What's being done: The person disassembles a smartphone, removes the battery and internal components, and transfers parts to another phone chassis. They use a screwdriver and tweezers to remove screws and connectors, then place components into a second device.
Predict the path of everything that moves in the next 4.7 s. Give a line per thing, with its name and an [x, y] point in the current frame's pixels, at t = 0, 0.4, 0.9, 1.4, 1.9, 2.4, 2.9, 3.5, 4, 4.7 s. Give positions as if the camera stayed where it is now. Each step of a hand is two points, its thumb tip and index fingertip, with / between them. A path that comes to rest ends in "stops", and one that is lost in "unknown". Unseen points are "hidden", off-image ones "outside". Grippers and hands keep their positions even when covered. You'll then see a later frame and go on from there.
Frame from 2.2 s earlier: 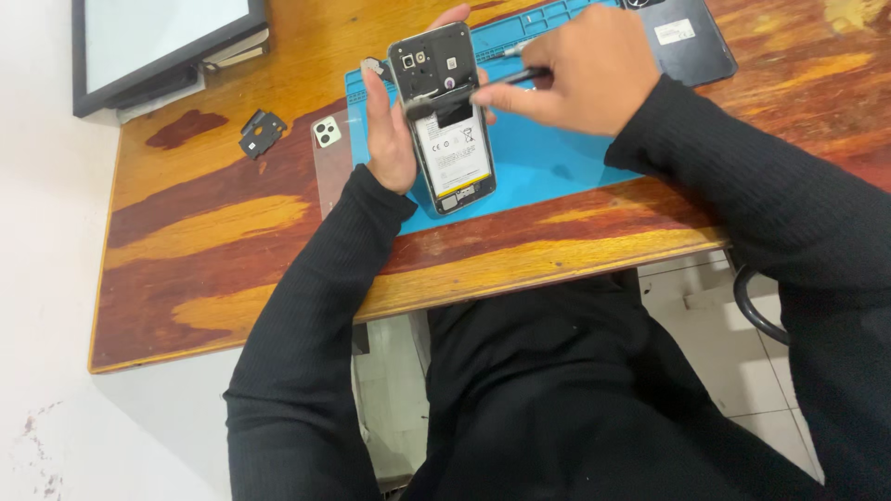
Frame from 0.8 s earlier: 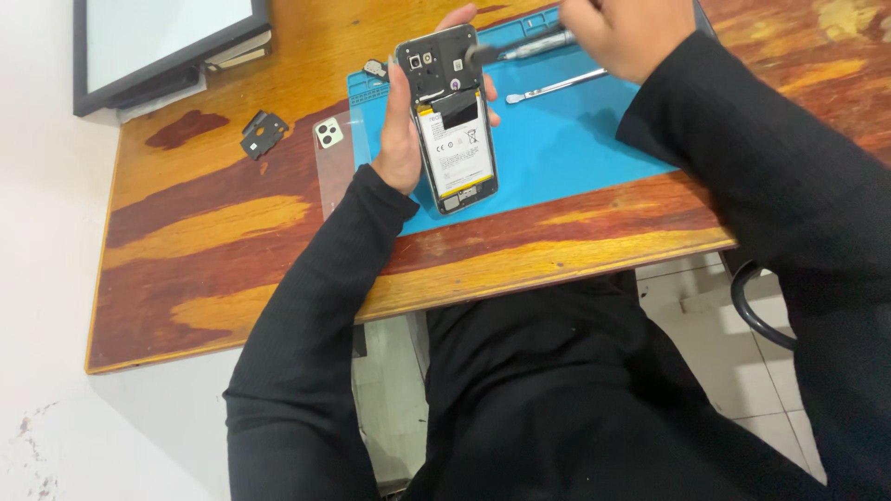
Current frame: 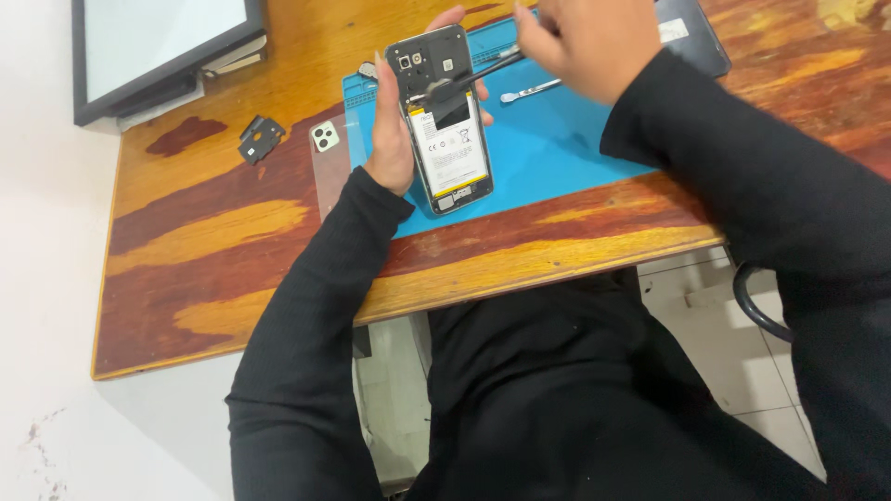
opened smartphone with silver-green frame: [441, 121] [437, 182] stops
black-handled cleaning brush: [490, 68] [499, 137] [510, 150] [519, 86] [513, 84] [515, 87] [515, 80] [498, 98] [500, 99] [494, 134]
left hand: [369, 64]/[451, 17] [414, 73]/[506, 138] [433, 87]/[485, 165] [430, 84]/[502, 151] [427, 81]/[497, 149] [431, 84]/[500, 154] [432, 85]/[487, 157] [429, 83]/[495, 152] [430, 84]/[488, 155] [423, 87]/[478, 169]
right hand: [529, 18]/[552, 32] [512, 87]/[552, 78] [518, 99]/[557, 91] [528, 32]/[574, 45] [534, 30]/[572, 46] [524, 38]/[573, 57] [527, 33]/[574, 57] [511, 54]/[550, 68] [510, 59]/[549, 72] [505, 91]/[546, 90]

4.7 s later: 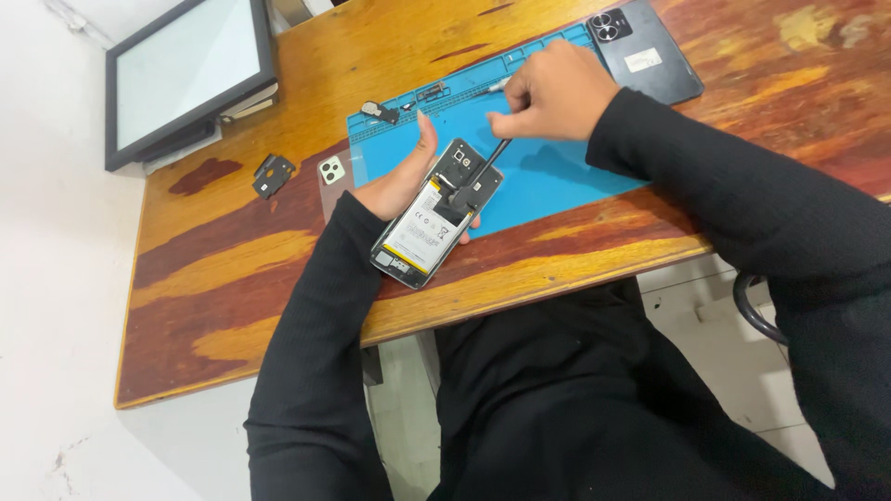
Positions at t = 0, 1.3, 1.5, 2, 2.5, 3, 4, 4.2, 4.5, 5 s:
opened smartphone with silver-green frame: [437, 213] [327, 167] [311, 175] [237, 146] [323, 151] [292, 181] [261, 179] [275, 186] [290, 194] [295, 197]
black-handled cleaning brush: [490, 160] [499, 118] stops
black phone back cover with white sticker: [645, 57] [645, 57] [645, 57] [645, 57] [645, 57] [630, 46] [637, 40] [635, 40] [646, 39] [661, 35]
left hand: [421, 120]/[477, 194] [344, 64]/[440, 69] [337, 69]/[429, 66] [244, 60]/[324, 47] [367, 79]/[324, 82] [335, 129]/[270, 133] [273, 103]/[286, 99] [288, 112]/[277, 113] [309, 131]/[281, 139] [309, 141]/[282, 138]
right hand: [499, 120]/[538, 116] [524, 96]/[536, 78] [530, 89]/[531, 63] [531, 80]/[536, 72] [561, 21]/[578, 3] [608, 61]/[674, 24] [620, 49]/[677, 7] [614, 55]/[647, 13] [626, 17]/[667, 1] unknown

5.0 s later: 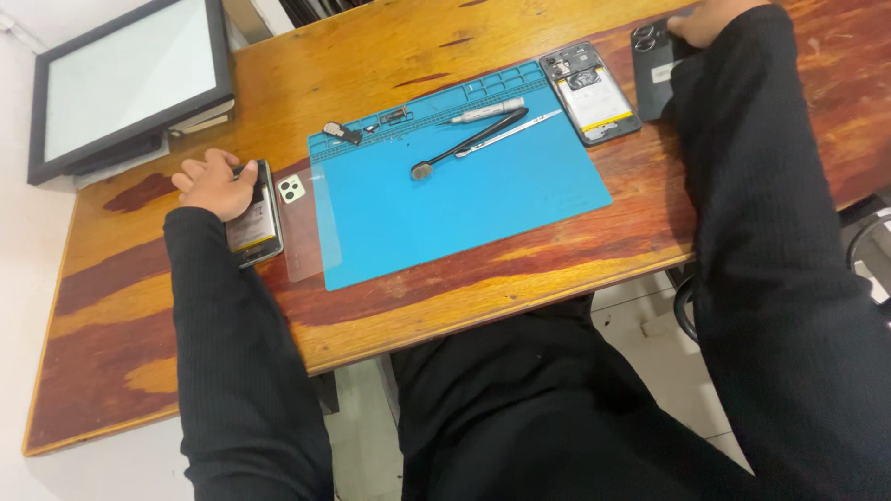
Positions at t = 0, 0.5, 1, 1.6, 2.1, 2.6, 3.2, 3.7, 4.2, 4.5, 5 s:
opened smartphone with silver-green frame: [252, 216] [251, 218] [247, 220] [244, 220] [233, 223] [220, 225] stops
opened smartphone with black frame: [590, 93] [588, 96] [585, 88] [584, 85] [586, 74] [524, 131] [486, 203] stops
black phone back cover with white sticker: [603, 78] [617, 77] [638, 75] stops
small black and silver speaker module: [343, 132] [343, 132] [343, 132] [343, 132] [343, 132] [343, 132] [343, 132] [341, 131] [348, 136] [336, 130] [384, 133]
left hand: [265, 160]/[235, 156] [275, 162]/[236, 158] [276, 157]/[237, 157] [278, 155]/[240, 155] [288, 152]/[245, 151] [316, 146]/[286, 136] [319, 139]/[300, 119] [346, 144]/[339, 119] [350, 139]/[346, 123] [340, 126]/[340, 117] [391, 129]/[391, 124]

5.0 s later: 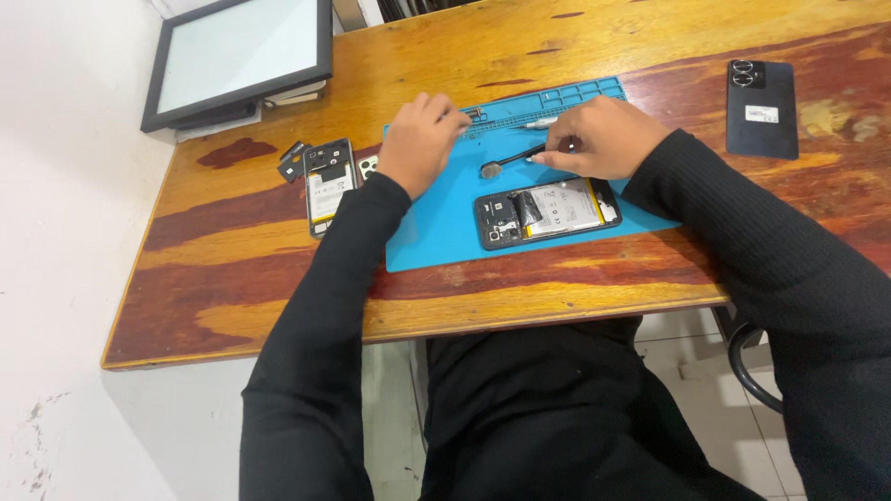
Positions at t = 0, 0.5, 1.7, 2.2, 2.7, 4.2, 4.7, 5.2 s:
opened smartphone with black frame: [547, 213] [547, 213] [547, 213] [544, 211] [548, 192] [547, 190] [525, 189] [519, 193]
small black and silver speaker module: [461, 128] [475, 134] [483, 115] [459, 146] [438, 201] [484, 216] [482, 218] [501, 221]
left hand: [463, 127]/[463, 122] [469, 145]/[465, 129] [478, 122]/[470, 101] [445, 141]/[447, 135] [428, 198]/[426, 191] [472, 228]/[468, 212] [468, 232]/[463, 214] [491, 240]/[483, 220]
right hand: [540, 165]/[561, 157] [540, 165]/[557, 156] [545, 199]/[554, 163] [558, 240]/[547, 177] [559, 222]/[561, 165] [591, 224]/[582, 160] [544, 210]/[541, 155] [533, 234]/[528, 176]

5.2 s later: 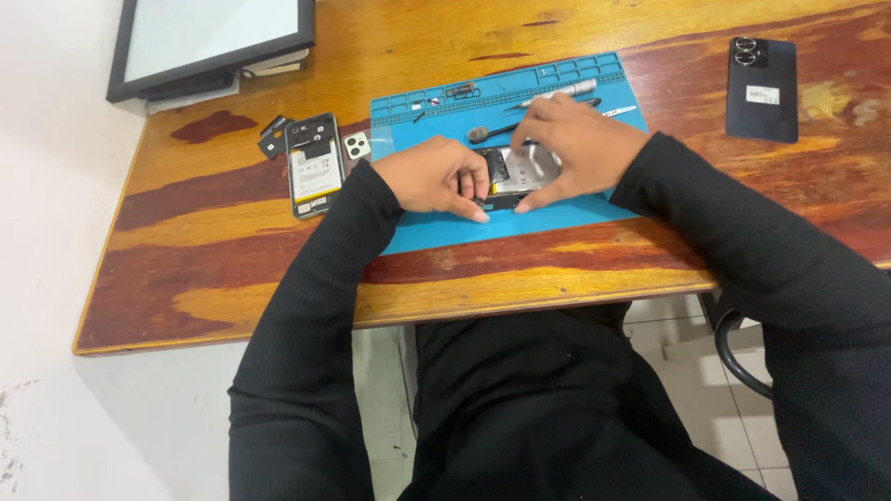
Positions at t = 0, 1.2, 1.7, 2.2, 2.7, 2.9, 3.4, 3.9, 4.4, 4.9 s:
small black and silver speaker module: [493, 203] [418, 106] [423, 109] [431, 92] [490, 176] [494, 184] [500, 200] [499, 203] [501, 200] [492, 188]
left hand: [482, 223]/[474, 202] [421, 111]/[409, 100] [425, 115]/[413, 105] [429, 109]/[415, 99] [489, 207]/[482, 168] [487, 224]/[489, 176] [493, 226]/[485, 210] [494, 198]/[490, 194] [500, 196]/[494, 196] [494, 177]/[471, 180]
right hand: [525, 217]/[521, 157] [568, 70]/[583, 60] [527, 218]/[516, 163] [510, 195]/[509, 143] [502, 163]/[523, 175] [501, 172]/[526, 184] [506, 206]/[519, 196] [499, 216]/[515, 189] [502, 223]/[489, 146] [508, 229]/[489, 147]

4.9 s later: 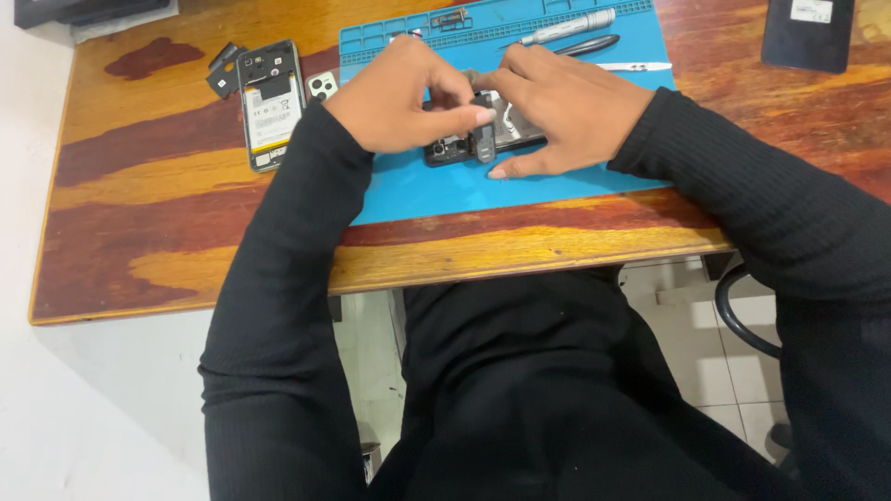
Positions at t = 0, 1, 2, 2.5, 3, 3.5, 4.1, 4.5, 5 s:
small black and silver speaker module: [483, 132] [399, 78] [399, 78] hidden hidden hidden hidden hidden hidden
silver precision screwdriver: [568, 28] [562, 21] [560, 19] outside [531, 3] [512, 11] stops
left hand: [485, 119]/[460, 123] [423, 67]/[409, 40] [506, 174]/[503, 162] [466, 44]/[451, 47] [435, 23]/[428, 36] [440, 8]/[443, 38] stops
right hand: [501, 179]/[481, 82] [590, 38]/[594, 16] [586, 36]/[594, 9] outside outside [543, 17]/outside stops

